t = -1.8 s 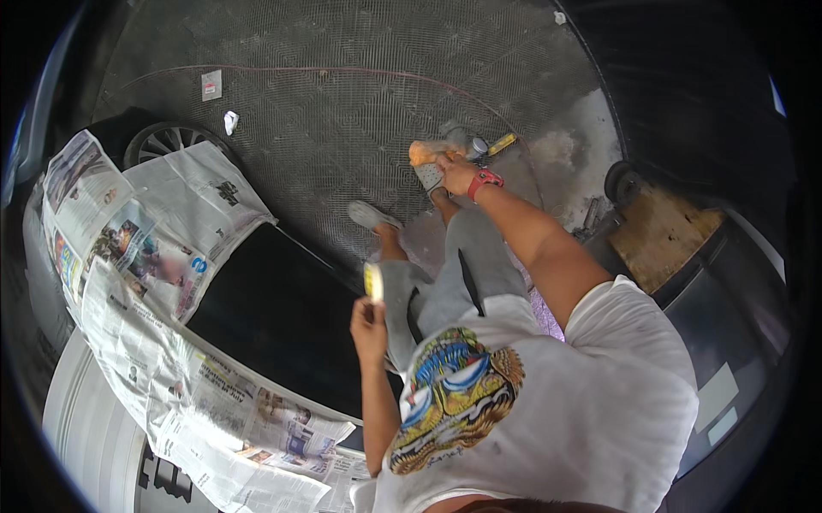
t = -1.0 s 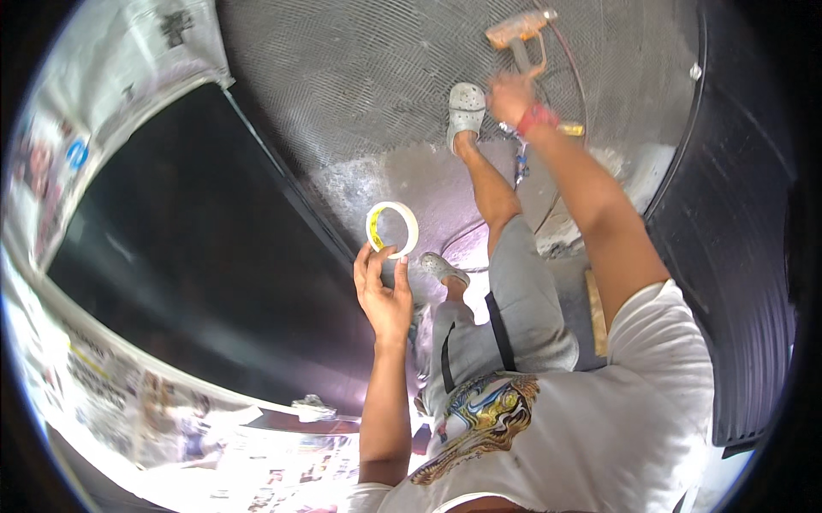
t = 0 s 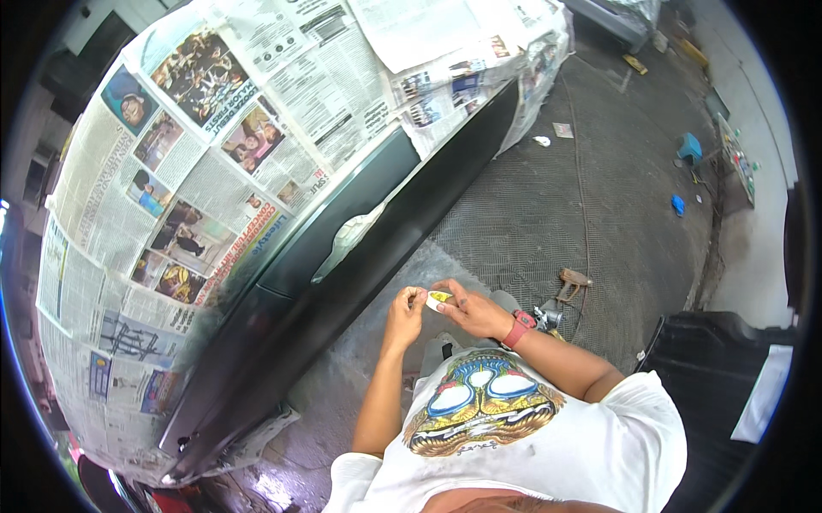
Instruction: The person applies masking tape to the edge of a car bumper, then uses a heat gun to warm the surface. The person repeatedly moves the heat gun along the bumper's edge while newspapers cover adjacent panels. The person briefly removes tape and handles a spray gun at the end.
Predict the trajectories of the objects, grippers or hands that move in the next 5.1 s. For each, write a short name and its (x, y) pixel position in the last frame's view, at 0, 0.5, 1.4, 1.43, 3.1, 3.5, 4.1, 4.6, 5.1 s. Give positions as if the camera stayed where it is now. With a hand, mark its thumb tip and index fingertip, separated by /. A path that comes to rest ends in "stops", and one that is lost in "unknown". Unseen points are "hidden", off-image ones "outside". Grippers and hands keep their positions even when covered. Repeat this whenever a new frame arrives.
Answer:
roll of masking tape: (439, 300) (504, 256) hidden hidden hidden hidden hidden hidden hidden
small piece of masking tape: hidden (433, 271) (491, 238) (492, 240) (383, 402) (339, 400) (317, 380) (316, 375) (305, 369)
left hand: (427, 293)/(424, 294) (427, 265)/(425, 268) (482, 234)/(481, 240) (484, 238)/(483, 244) (417, 422)/(391, 411) (361, 421)/(345, 409) (319, 382)/(323, 378) (312, 377)/(317, 373) (304, 373)/(306, 367)
right hand: (443, 308)/(443, 297) (493, 268)/(495, 258) (542, 2)/outside outside (384, 393)/(377, 385) (338, 387)/(337, 385) (317, 381)/(322, 376) (320, 378)/(324, 373) (308, 372)/(311, 368)

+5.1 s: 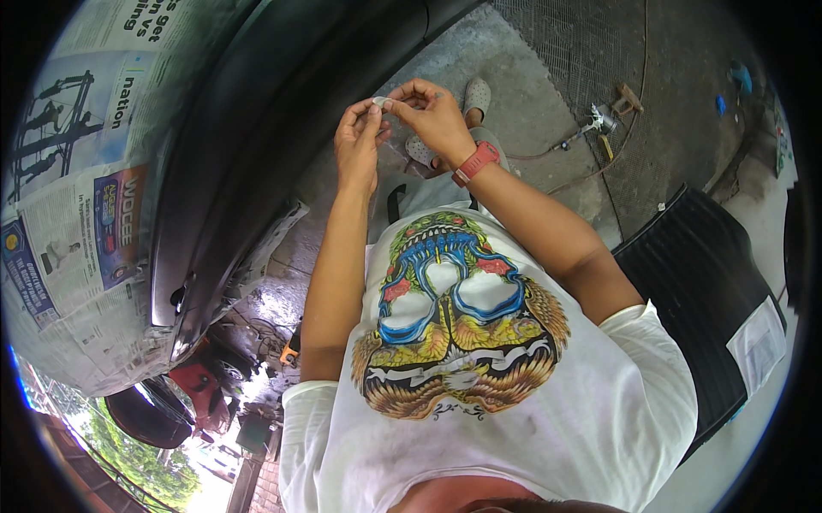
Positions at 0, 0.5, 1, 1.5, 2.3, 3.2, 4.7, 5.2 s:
small piece of masking tape: (380, 101) (375, 41) stops
left hand: (378, 107)/(377, 100) (355, 195)/(351, 189) (342, 240)/(339, 238) (346, 235)/(340, 231) stops
right hand: (388, 104)/(390, 100) (380, 44)/(385, 43) stops

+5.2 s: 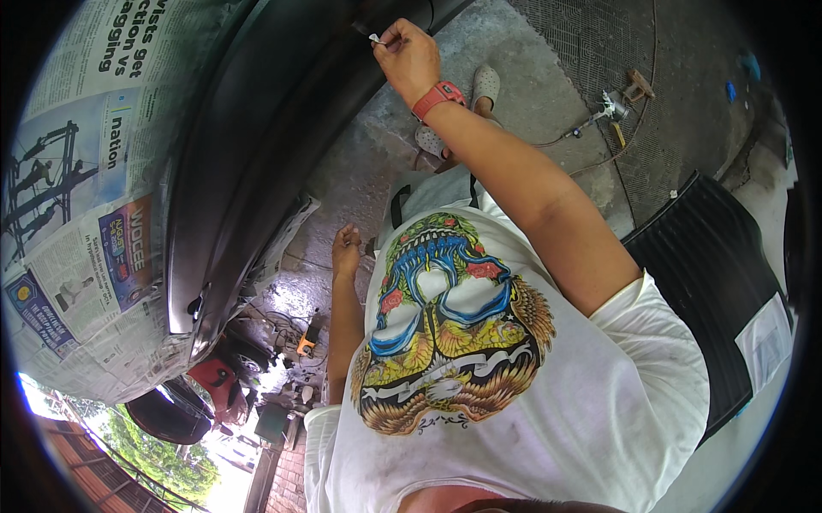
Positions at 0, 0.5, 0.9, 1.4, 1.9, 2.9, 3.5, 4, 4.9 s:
small piece of masking tape: (374, 38) (375, 39) (376, 40) (377, 45) (375, 38) (374, 36) (376, 37) (374, 37) (344, 77)

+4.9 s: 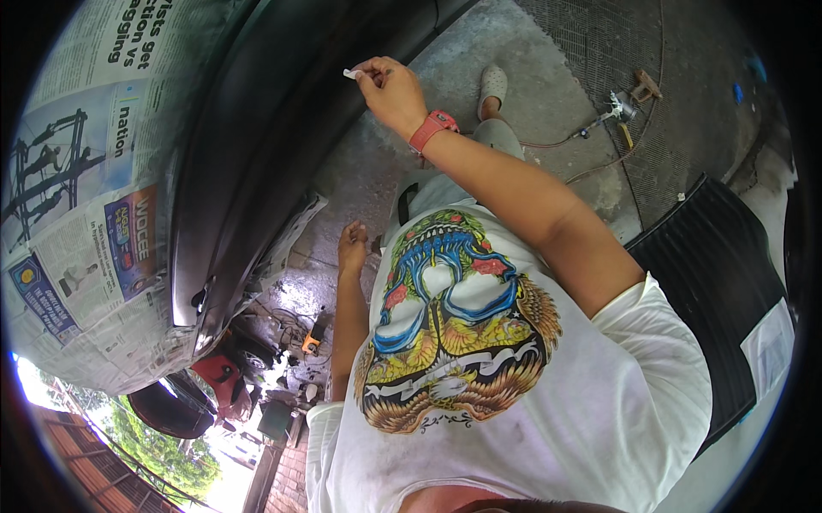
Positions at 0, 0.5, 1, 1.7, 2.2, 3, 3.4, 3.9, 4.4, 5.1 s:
small piece of masking tape: (349, 73) (338, 75) (336, 73) (329, 80) (326, 79) (373, 93) (470, 95) (361, 85) (342, 78) (373, 84)
right hand: (361, 75)/(359, 72) (348, 77)/(344, 75) (345, 75)/(343, 74) (340, 81)/(337, 79) (338, 78)/(332, 78) (382, 93)/(378, 91) (471, 99)/(470, 94) (363, 87)/(372, 88) (346, 82)/(355, 82) (380, 90)/(386, 85)

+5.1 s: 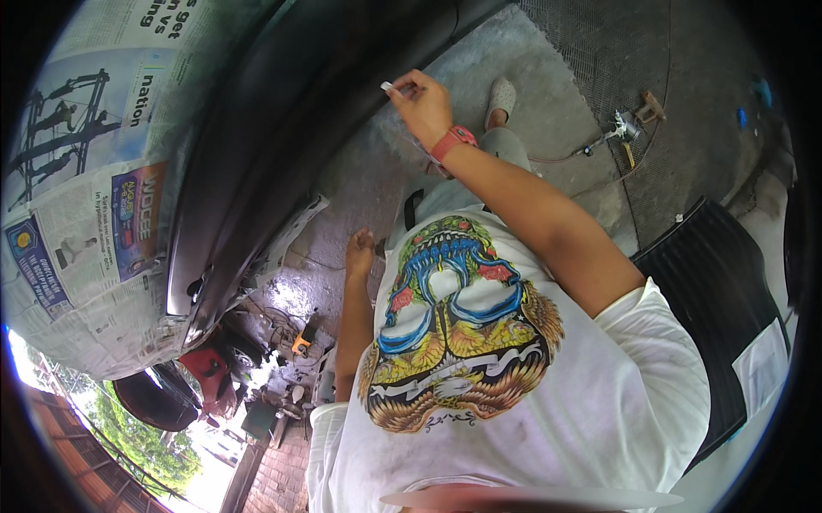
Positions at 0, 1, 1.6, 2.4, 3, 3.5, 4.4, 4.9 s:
orange heat gun: (652, 106) (652, 106) (652, 106) (652, 106) (652, 106) (652, 106) (654, 98) (667, 50)
left hand: (371, 234)/(366, 230) (416, 222)/(413, 225) (487, 211)/(482, 212) (533, 253)/(524, 252) (564, 277)/(561, 280) (609, 275)/(600, 280) (602, 252)/(586, 232) (611, 234)/(597, 223)

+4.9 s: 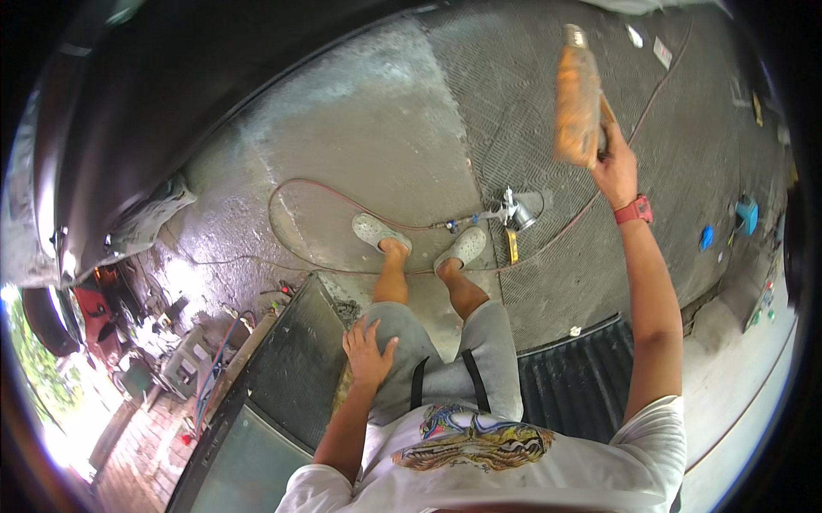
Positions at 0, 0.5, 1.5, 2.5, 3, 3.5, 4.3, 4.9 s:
orange heat gun: (579, 103) (215, 168) hidden outside (298, 66) (524, 31) (438, 44) (259, 110)
left hand: (395, 340)/(377, 321) (325, 347)/(322, 342) (284, 308)/(288, 306) unknown
right hand: (585, 145)/(599, 127) (267, 194)/(274, 149) unknown

